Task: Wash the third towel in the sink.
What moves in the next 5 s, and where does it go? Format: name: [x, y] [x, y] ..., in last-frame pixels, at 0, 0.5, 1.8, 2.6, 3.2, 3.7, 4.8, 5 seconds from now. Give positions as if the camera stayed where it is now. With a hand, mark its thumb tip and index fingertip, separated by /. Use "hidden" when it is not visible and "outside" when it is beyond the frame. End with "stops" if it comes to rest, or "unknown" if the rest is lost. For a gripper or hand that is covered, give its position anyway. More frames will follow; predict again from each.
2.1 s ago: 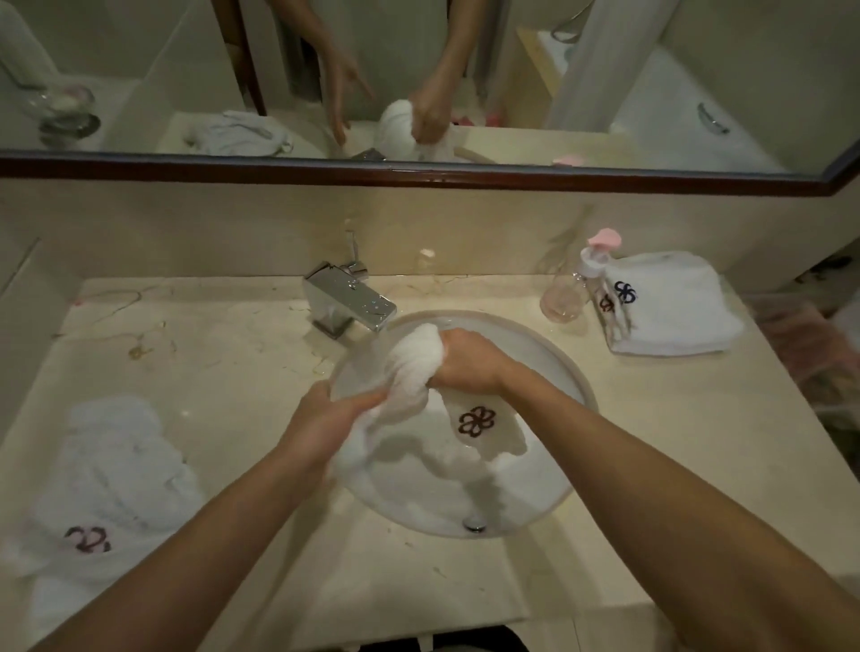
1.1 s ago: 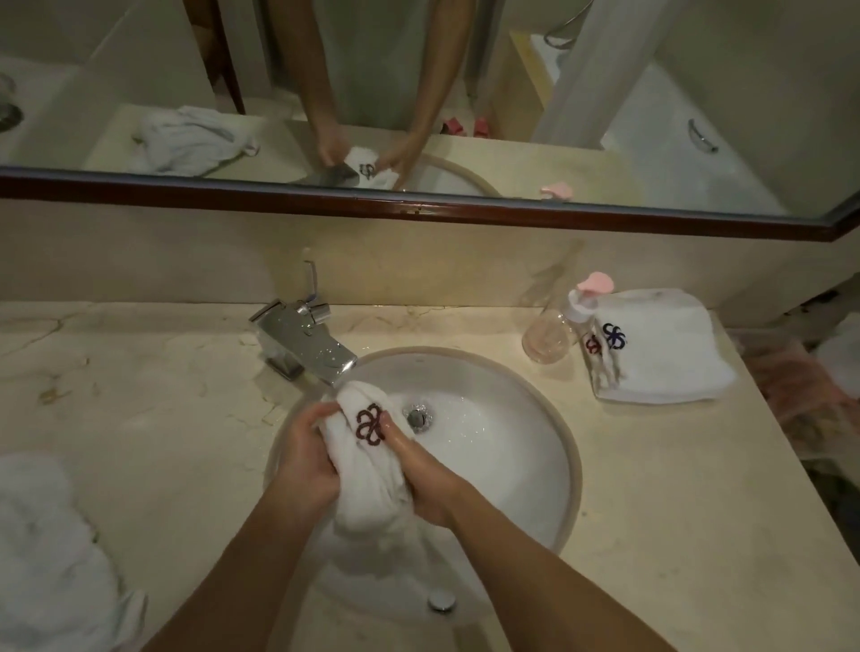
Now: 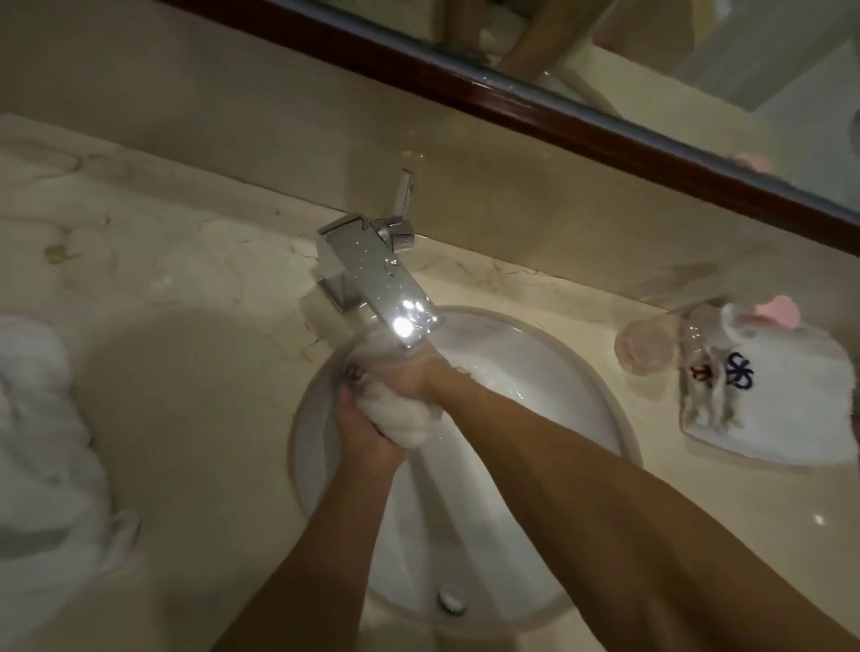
white towel with dark red flower logo: [396, 410] [409, 418] [422, 427] [452, 426] [417, 446] [444, 437] [501, 589] [518, 583]
left hand: [354, 374]/[397, 364] [376, 344]/[395, 352] [427, 442]/[437, 381] [454, 432]/[427, 459] [421, 422]/[416, 379] [371, 407]/[366, 408] [663, 376]/[598, 382] [660, 460]/[593, 395]
right hand: [357, 353]/[370, 362] [441, 388]/[431, 396] [409, 460]/[411, 373] [474, 361]/[446, 385] [410, 430]/[426, 389] [571, 371]/[583, 392] [548, 436]/[567, 355] [694, 358]/[681, 343]

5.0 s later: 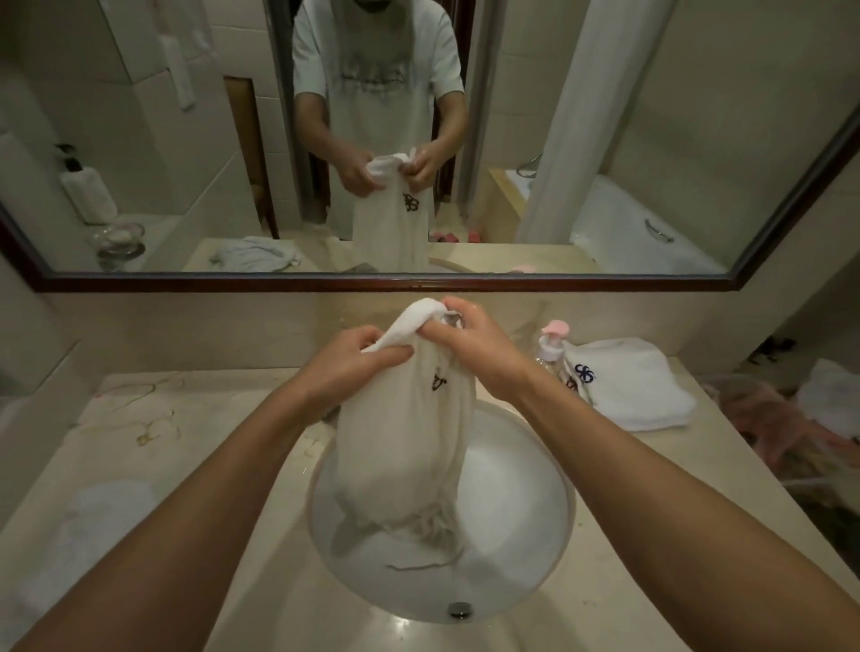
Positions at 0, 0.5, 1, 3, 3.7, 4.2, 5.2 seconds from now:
white towel with dark red flower logo: [406, 433] [412, 433] [420, 390] [430, 435] [393, 431] [406, 400] [398, 403]
left hand: [415, 351]/[406, 352] [421, 357]/[392, 363] [416, 412]/[413, 413] [387, 451]/[378, 447] [384, 421]/[390, 415] [404, 385]/[409, 394] [392, 373]/[403, 372]
right hand: [416, 322]/[415, 321] [401, 325]/[405, 314] [484, 293]/[484, 282] [445, 414]/[440, 393] [405, 432]/[410, 434] [408, 399]/[414, 375] [402, 389]/[429, 359]

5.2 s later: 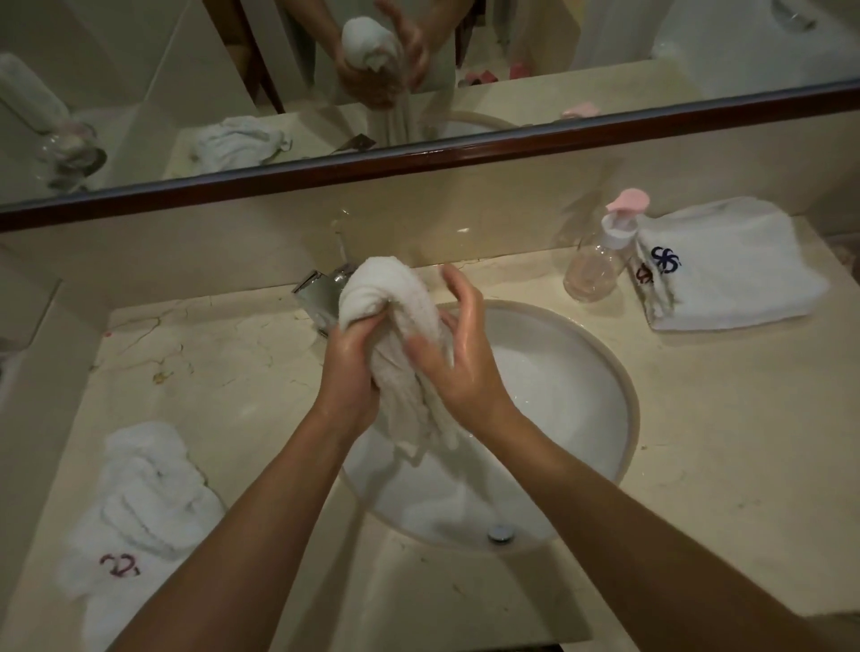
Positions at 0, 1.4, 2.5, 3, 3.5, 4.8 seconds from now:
white towel with dark red flower logo: [400, 343] [442, 402] [419, 396] [426, 384] [392, 387] [421, 369]
chrome faucet lever: [341, 249] [341, 249] [341, 249] [341, 249] [341, 249] [321, 245]
left hand: [386, 305]/[407, 296] [427, 368]/[446, 368] [381, 372]/[412, 347] [386, 355]/[408, 354] [376, 390]/[394, 385] [390, 265]/[343, 267]
right hand: [396, 334]/[440, 275] [452, 370]/[437, 395] [369, 363]/[393, 364] [399, 378]/[403, 365] [399, 403]/[395, 368] [404, 363]/[413, 341]

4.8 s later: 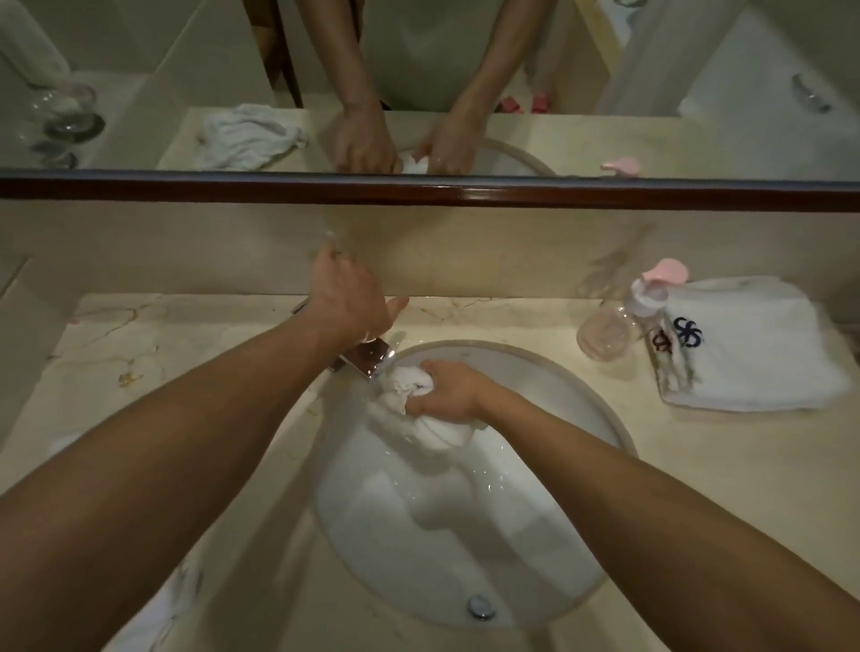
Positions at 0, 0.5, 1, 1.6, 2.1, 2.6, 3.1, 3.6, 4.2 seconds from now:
white towel with dark red flower logo: [419, 414] [463, 465] [482, 542] [476, 477] [483, 470] [467, 446] [465, 449] [493, 444] [463, 448]
left hand: [402, 297]/[350, 290] [382, 423]/[386, 427] [463, 447]/[479, 453] [467, 418]/[455, 440] [469, 471]/[431, 423] [439, 419]/[461, 424] [473, 420]/[489, 429] [502, 448]/[471, 379] [438, 437]/[445, 438]
right hand: [403, 406]/[414, 381] [467, 430]/[463, 439] [494, 535]/[453, 569] [460, 507]/[468, 506] [529, 459]/[512, 465] [481, 415]/[497, 410] [466, 429]/[484, 415] [528, 440]/[520, 446] [485, 397]/[505, 412]

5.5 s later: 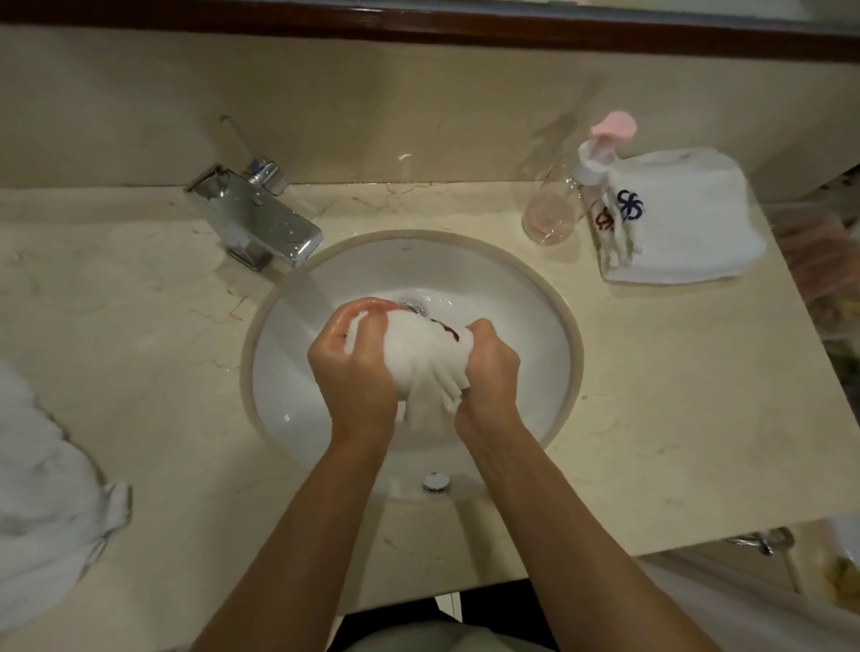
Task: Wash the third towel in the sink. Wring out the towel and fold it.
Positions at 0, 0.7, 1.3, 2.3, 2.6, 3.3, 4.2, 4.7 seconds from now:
white towel with dark red flower logo: [422, 356] [426, 350] [434, 328] [482, 310] [581, 334] [851, 389] outside outside
left hand: [378, 313]/[396, 307] [453, 350]/[393, 272] [385, 280]/[403, 280] [443, 267]/[450, 279] [578, 369]/[536, 276] [828, 459]/[751, 353] outside outside
right hand: [461, 340]/[477, 356] [438, 340]/[436, 352] [445, 329]/[431, 324] [551, 258]/[548, 281] [690, 271]/[642, 296] outside outside outside

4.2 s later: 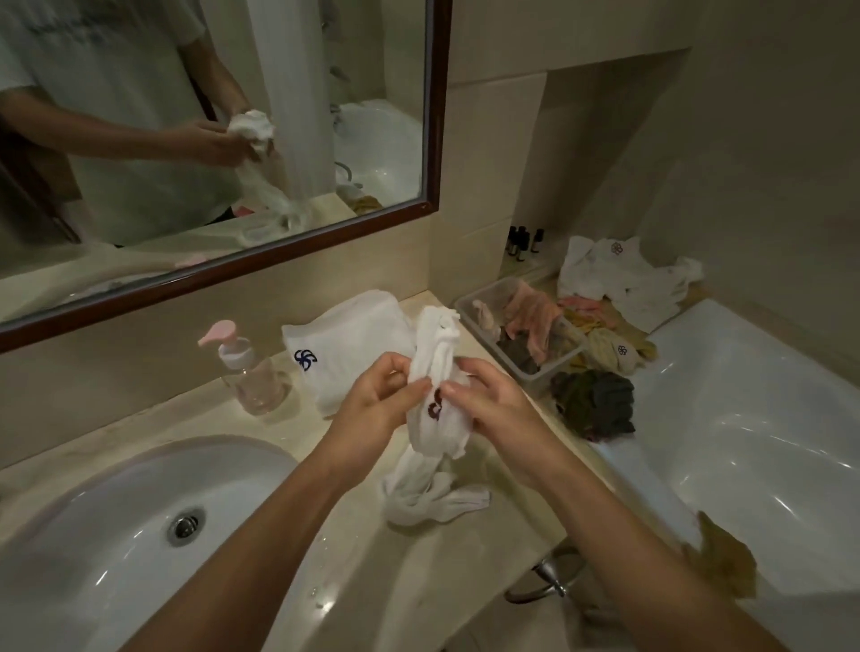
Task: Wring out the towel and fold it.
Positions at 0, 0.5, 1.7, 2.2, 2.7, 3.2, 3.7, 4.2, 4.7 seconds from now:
white towel with dark red flower logo: [434, 423] [435, 414] [446, 396] [423, 391] [408, 316] [397, 269] [420, 273] [423, 405] [421, 505]
left hand: [427, 380]/[418, 384] [383, 355]/[373, 346] [362, 331]/[379, 352] [350, 307]/[358, 306] [303, 195]/[327, 190] [303, 147]/[298, 142] [331, 94]/[323, 85] [355, 445]/[342, 406] [375, 469]/[331, 478]
right hand: [437, 384]/[443, 360] [497, 389]/[499, 378] [547, 315]/[545, 331] [514, 349]/[529, 341] [457, 305]/[523, 270] [499, 206]/[547, 182] [602, 55]/[584, 62] [551, 371]/[557, 384] [492, 496]/[505, 492]

